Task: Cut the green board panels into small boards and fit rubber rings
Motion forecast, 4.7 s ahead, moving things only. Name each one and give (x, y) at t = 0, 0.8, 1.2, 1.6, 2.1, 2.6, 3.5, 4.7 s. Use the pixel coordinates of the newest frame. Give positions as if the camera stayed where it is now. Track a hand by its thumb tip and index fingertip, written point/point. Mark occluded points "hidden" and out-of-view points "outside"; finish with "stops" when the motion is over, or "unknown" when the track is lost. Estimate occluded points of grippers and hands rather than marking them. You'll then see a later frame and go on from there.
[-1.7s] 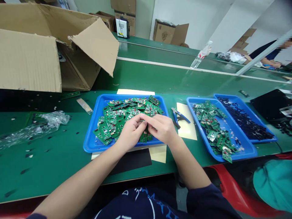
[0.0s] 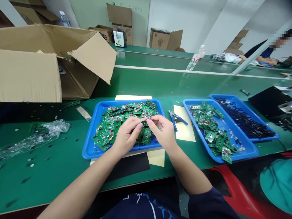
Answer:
thin black rubber strip: (146, 122) (156, 119) (160, 130) (159, 130) (162, 141) (143, 130) (152, 115) (166, 134)
left hand: (142, 126)/(148, 121) (137, 124)/(141, 111) (137, 126)/(144, 119) (142, 129)/(146, 119) (144, 127)/(149, 122) (143, 127)/(147, 124) (144, 129)/(148, 121) (140, 126)/(146, 119)
right hand: (148, 122)/(148, 124) (153, 119)/(152, 106) (146, 127)/(144, 134) (145, 128)/(146, 137) (145, 124)/(146, 128) (149, 121)/(148, 122) (150, 122)/(150, 127) (145, 126)/(145, 133)

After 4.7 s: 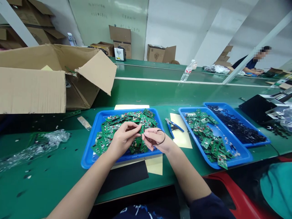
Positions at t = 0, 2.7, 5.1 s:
thin black rubber strip: (162, 141) (156, 120) (156, 102)
right hand: (143, 133)/(143, 140) (158, 122)/(161, 105) (151, 119)/(161, 104)

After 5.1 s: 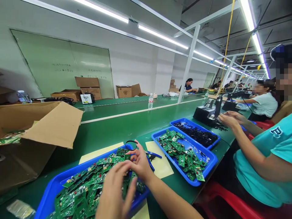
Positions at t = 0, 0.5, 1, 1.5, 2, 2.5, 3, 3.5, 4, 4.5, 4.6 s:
small green circuit board: hidden (118, 175) (114, 188) (115, 191) (90, 161) (78, 173) (75, 179) (83, 179) (85, 169) (99, 171) (99, 171)
thin black rubber strip: (127, 143) (127, 149) (120, 157) (121, 165) (126, 146) (107, 150) (98, 167) (86, 213) (113, 168) (102, 167) (102, 167)
right hand: (125, 164)/(133, 142) (122, 173)/(131, 150) (121, 177)/(126, 155) (122, 182)/(125, 155) (131, 162)/(123, 144) (128, 146)/(114, 137) (118, 160)/(100, 159) (114, 154)/(106, 142) (119, 151)/(116, 153) (109, 170)/(107, 178) (109, 170)/(108, 177)

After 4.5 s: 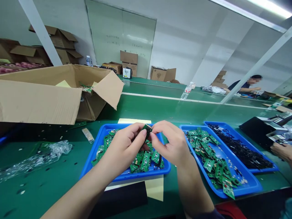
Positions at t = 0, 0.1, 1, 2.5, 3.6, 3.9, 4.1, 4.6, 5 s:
thin black rubber strip: (149, 129) (149, 129) (148, 129) (163, 117) (174, 146) (158, 147) (152, 141) (153, 125) (157, 120)
left hand: (149, 132)/(150, 138) (149, 131)/(150, 138) (149, 131)/(156, 131) (150, 136)/(156, 123) (147, 140)/(155, 123) (148, 135)/(155, 123) (148, 132)/(154, 122) (151, 134)/(152, 128) (148, 138)/(149, 126)
right hand: (154, 134)/(153, 139) (154, 134)/(152, 139) (152, 132)/(151, 138) (158, 129)/(155, 134) (150, 138)/(152, 145) (149, 132)/(149, 136) (147, 133)/(149, 132) (157, 125)/(153, 126) (163, 126)/(160, 126)

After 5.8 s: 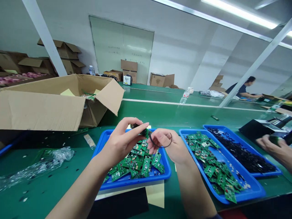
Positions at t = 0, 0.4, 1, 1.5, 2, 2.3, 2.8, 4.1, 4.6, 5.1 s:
small green circuit board: (145, 133) (146, 133) (148, 130) (148, 134) (190, 134) hidden hidden hidden hidden hidden
thin black rubber strip: (164, 145) (165, 145) (145, 143) (154, 112) (190, 116) (177, 115) (146, 113) (148, 130) (159, 136) (147, 133)
small green circuit board: hidden hidden hidden hidden hidden (137, 136) (146, 130) (135, 131) (142, 135) (145, 138)
left hand: (140, 134)/(150, 125) (144, 138)/(153, 126) (144, 132)/(152, 131) (148, 130)/(151, 141) (138, 135)/(138, 132) (134, 137)/(137, 135) (143, 130)/(140, 137) (148, 136)/(143, 138) (146, 133)/(149, 138) (148, 136)/(150, 147)
right hand: (155, 133)/(150, 144) (150, 137)/(150, 147) (146, 135)/(150, 140) (149, 130)/(155, 114) (188, 125)/(191, 118) unknown

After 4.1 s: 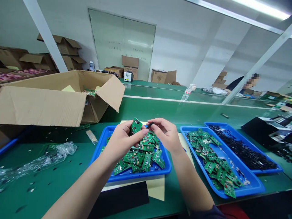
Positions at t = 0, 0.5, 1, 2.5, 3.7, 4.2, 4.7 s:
thin black rubber strip: (149, 126) (160, 132) (148, 129) (157, 120) (155, 139) (154, 141) (149, 133)
small green circuit board: (136, 127) (143, 131) (146, 133) (148, 129) (144, 128) (146, 130) (147, 127)
left hand: (149, 131)/(144, 133) (147, 129)/(150, 133) (149, 131)/(151, 142) (148, 131)/(153, 119) (148, 133)/(148, 122) (149, 137)/(150, 125) (149, 133)/(152, 122)
right hand: (151, 127)/(148, 122) (161, 125)/(158, 127) (152, 132)/(150, 136) (158, 128)/(157, 129) (150, 135)/(154, 141) (149, 137)/(154, 141) (153, 130)/(154, 125)

